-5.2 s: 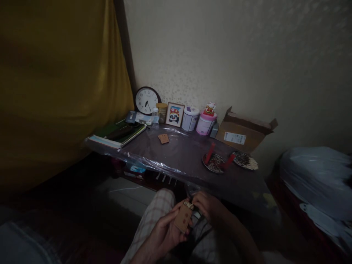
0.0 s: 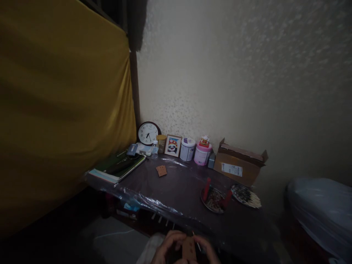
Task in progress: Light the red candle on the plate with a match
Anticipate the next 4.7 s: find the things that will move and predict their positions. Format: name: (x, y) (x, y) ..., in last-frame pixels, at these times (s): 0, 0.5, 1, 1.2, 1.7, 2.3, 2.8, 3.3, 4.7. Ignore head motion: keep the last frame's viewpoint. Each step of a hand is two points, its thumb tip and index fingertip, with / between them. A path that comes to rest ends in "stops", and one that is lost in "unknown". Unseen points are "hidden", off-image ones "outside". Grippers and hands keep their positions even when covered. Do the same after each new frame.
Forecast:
small brown matchbox: (189, 249) (183, 245) (184, 242) (184, 241) (183, 239) (183, 237) (183, 237) hidden (185, 225)
wooden matchstick: hidden hidden (199, 238) (197, 237) (192, 238) (193, 237) (192, 236) (193, 233) (197, 224)
left hand: outside/(187, 239) (179, 253)/(182, 238) (181, 251)/(183, 237) (182, 249)/(184, 236) (180, 246)/(181, 237) stops

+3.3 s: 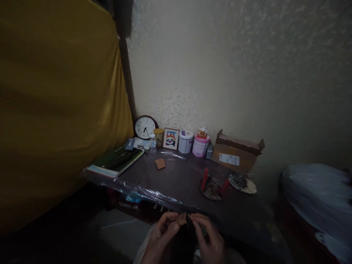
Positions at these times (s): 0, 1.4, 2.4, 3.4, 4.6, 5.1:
small brown matchbox: hidden (184, 212) (184, 213) (184, 212) (176, 215) (176, 216)
wooden matchstick: (191, 219) (195, 211) (194, 212) (198, 210) (207, 199) (208, 196)
right hand: (196, 223)/(192, 221) (197, 214)/(197, 212) (200, 221)/(196, 217) (201, 215)/(198, 214) (214, 202)/(213, 201) (216, 201)/(213, 200)

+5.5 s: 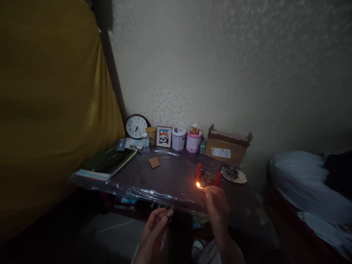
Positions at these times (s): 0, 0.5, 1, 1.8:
wooden matchstick: (202, 188) (205, 183) (207, 177) (208, 171)
right hand: (208, 191)/(205, 192) (209, 185)/(206, 186) (212, 179)/(210, 179) (213, 174)/(212, 174)

